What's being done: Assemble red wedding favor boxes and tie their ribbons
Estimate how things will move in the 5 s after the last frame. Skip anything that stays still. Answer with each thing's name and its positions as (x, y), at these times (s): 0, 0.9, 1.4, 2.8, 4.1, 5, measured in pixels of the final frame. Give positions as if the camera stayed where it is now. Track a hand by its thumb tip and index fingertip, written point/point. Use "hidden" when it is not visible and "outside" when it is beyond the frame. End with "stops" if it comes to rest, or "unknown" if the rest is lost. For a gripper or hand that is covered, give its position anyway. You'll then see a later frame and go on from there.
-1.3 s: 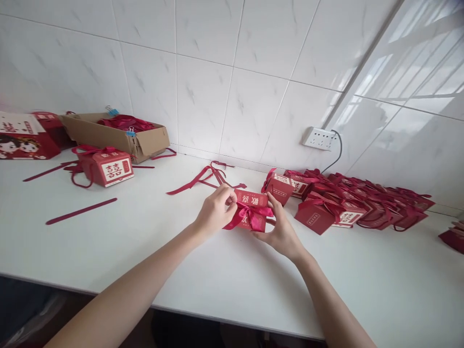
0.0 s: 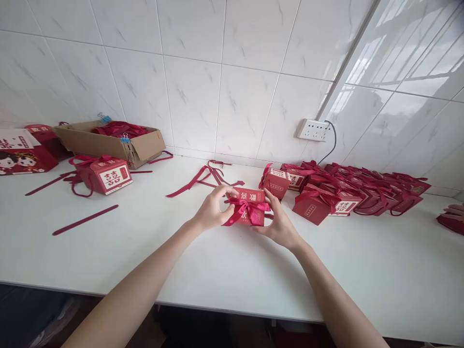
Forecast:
red favor box with ribbon bow: (248, 208) (216, 237) (184, 296) (227, 335) (306, 291) outside
left hand: (232, 203)/(238, 197) (204, 234)/(210, 234) outside unknown
right hand: (252, 225)/(262, 188) (222, 258)/(232, 202) (197, 318)/(241, 256) outside/(304, 303) (300, 325)/(387, 302) outside

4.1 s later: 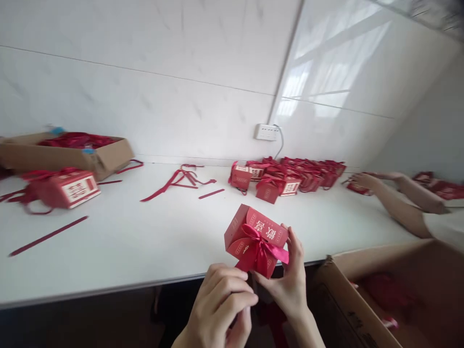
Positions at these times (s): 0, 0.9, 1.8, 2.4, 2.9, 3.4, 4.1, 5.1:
red favor box with ribbon bow: (255, 240) (316, 238) (328, 253) (338, 256) (365, 255) (382, 258) (389, 280) (384, 289)
left hand: (241, 295)/(258, 304) (313, 243)/(310, 212) (332, 293)/(355, 301) (340, 293)/(360, 305) unknown
right hand: (254, 263)/(292, 229) (300, 266)/(360, 234) (317, 281)/(393, 250) (330, 282)/(411, 258) (367, 278)/(450, 266) (393, 285)/outside (380, 310)/outside (372, 325)/(453, 280)

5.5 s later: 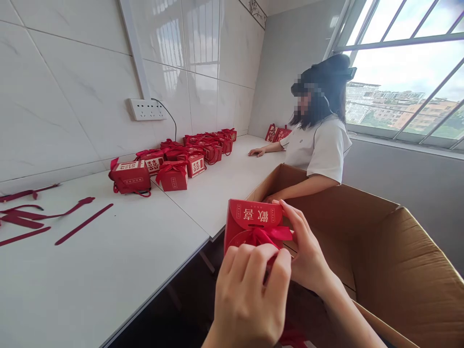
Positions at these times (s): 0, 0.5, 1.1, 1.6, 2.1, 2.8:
red favor box with ribbon bow: (254, 230) (259, 231) (279, 228) (292, 223) (333, 224) (310, 224)
left hand: (273, 257)/(283, 251) (282, 265)/(290, 257) (298, 260)/(310, 260) (263, 220)/(271, 216) (264, 217)/(260, 212) (261, 231)/(265, 236)
right hand: (263, 253)/(280, 202) (275, 241)/(288, 203) (282, 253)/(308, 204) (291, 259)/(319, 203) (338, 249)/(357, 204) (314, 235)/(314, 214)

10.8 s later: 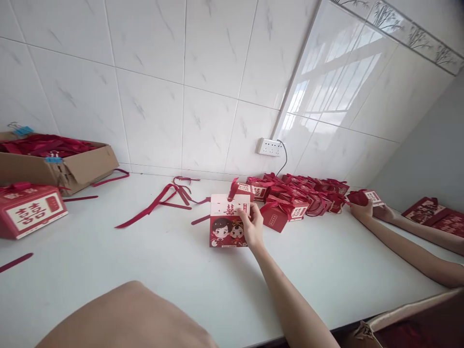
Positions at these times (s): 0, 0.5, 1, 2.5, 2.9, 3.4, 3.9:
red and white favor box with cartoon couple: (229, 222) (228, 226) (226, 231) (224, 240) stops
right hand: (240, 208)/(242, 208) (238, 209)/(239, 210) (236, 213)/(237, 215) (238, 211)/(236, 211) (236, 213)/(236, 215) (233, 212)/(236, 216) (230, 215)/(236, 215)

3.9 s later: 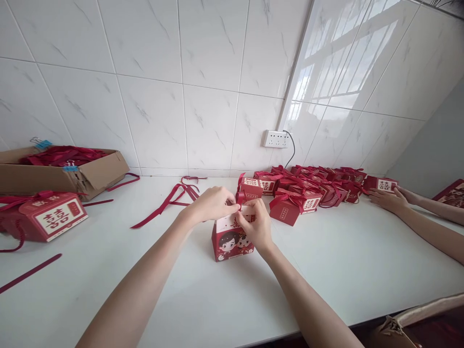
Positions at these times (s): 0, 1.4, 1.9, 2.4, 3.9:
left hand: (238, 208)/(228, 216) (231, 214)/(225, 215) (231, 213)/(225, 215) (233, 213)/(224, 212) (238, 214)/(229, 214)

